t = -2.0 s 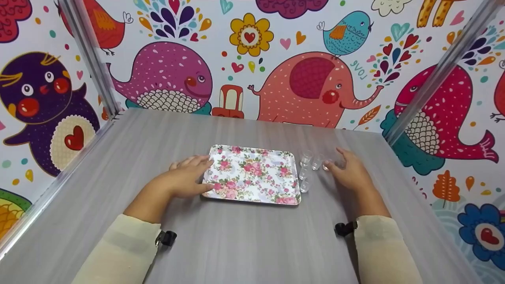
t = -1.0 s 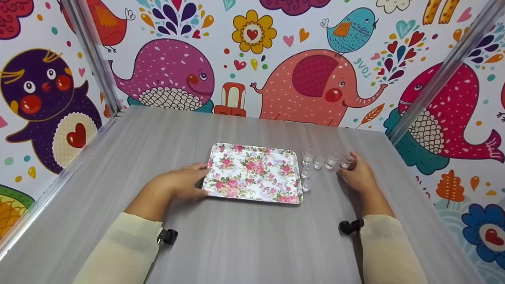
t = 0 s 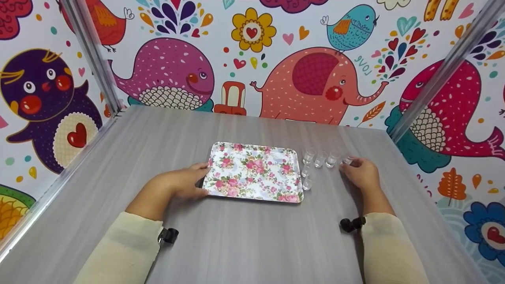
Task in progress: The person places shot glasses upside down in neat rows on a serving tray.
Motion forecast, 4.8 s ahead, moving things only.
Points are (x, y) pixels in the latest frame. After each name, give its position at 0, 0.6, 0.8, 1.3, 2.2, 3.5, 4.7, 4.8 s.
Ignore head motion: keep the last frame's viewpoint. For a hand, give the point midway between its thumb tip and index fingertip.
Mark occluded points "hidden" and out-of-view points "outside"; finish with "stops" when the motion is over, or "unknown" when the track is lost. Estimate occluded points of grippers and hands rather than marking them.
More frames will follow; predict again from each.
clear shot glass: (347, 160) (350, 151) (344, 147) (317, 143) (253, 139) (226, 163) (222, 173) (222, 173)
right hand: (344, 166) (344, 155) (339, 153) (313, 150) (248, 150) (222, 167) (274, 148) (281, 148)

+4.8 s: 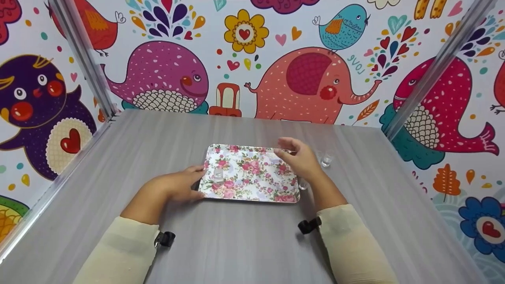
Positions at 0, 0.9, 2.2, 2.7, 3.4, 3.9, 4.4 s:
clear shot glass: (327, 160) (327, 160) (327, 160) (328, 159) (328, 145) (305, 141) (271, 142)
right hand: (276, 149) (325, 145) (325, 165) (327, 161) (324, 151) (302, 150) (268, 152)

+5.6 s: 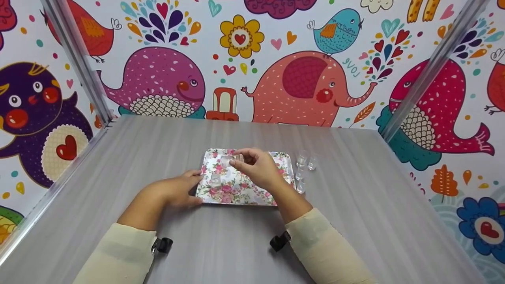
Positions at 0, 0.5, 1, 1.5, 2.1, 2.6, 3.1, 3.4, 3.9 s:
clear shot glass: (227, 161) (231, 169) (231, 178) stops
right hand: (231, 163) (229, 173) (227, 181) (249, 163) (276, 152) (309, 143) (312, 154) (310, 161) (311, 169)

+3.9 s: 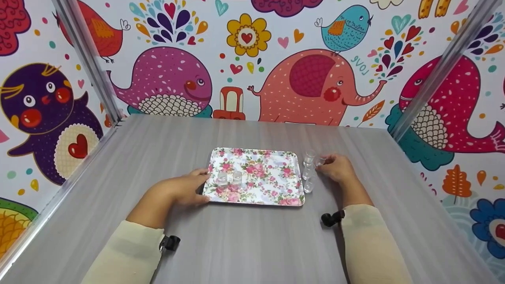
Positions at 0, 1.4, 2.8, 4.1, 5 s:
clear shot glass: (320, 162) (310, 143) (256, 154) (255, 166) (251, 180)
right hand: (318, 168) (307, 149) (258, 160) (252, 169) (257, 173)

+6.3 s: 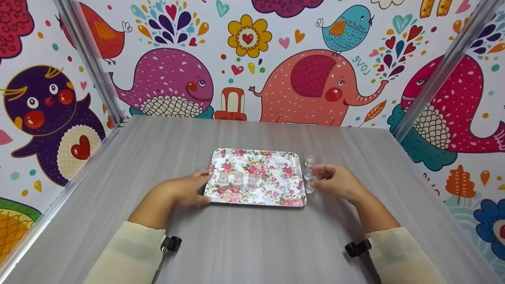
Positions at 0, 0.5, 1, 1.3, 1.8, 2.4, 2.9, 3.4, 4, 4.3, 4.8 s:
clear shot glass: (310, 186) (311, 184) (312, 184) (311, 176) (292, 160) (271, 154) (268, 151) (260, 157) (265, 166) (269, 167) (266, 178)
right hand: (310, 181) (309, 193) (309, 191) (307, 186) (287, 170) (266, 164) (268, 163) (265, 160) (260, 169) (265, 169) (262, 178)

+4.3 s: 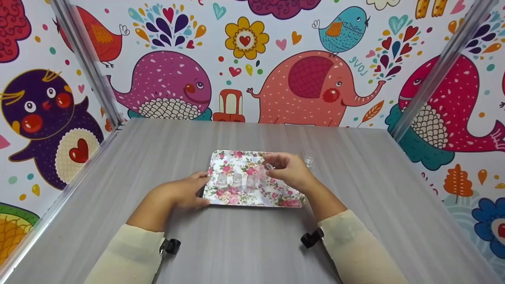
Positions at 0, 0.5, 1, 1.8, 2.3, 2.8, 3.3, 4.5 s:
clear shot glass: (267, 168) (265, 179) stops
clear shot glass: (307, 174) (307, 174) (307, 174) (307, 174) (307, 174) (308, 173) (308, 173) (291, 157)
right hand: (264, 170) (260, 180) (265, 173) (309, 162) (309, 169) (306, 180) (306, 181) (288, 167)

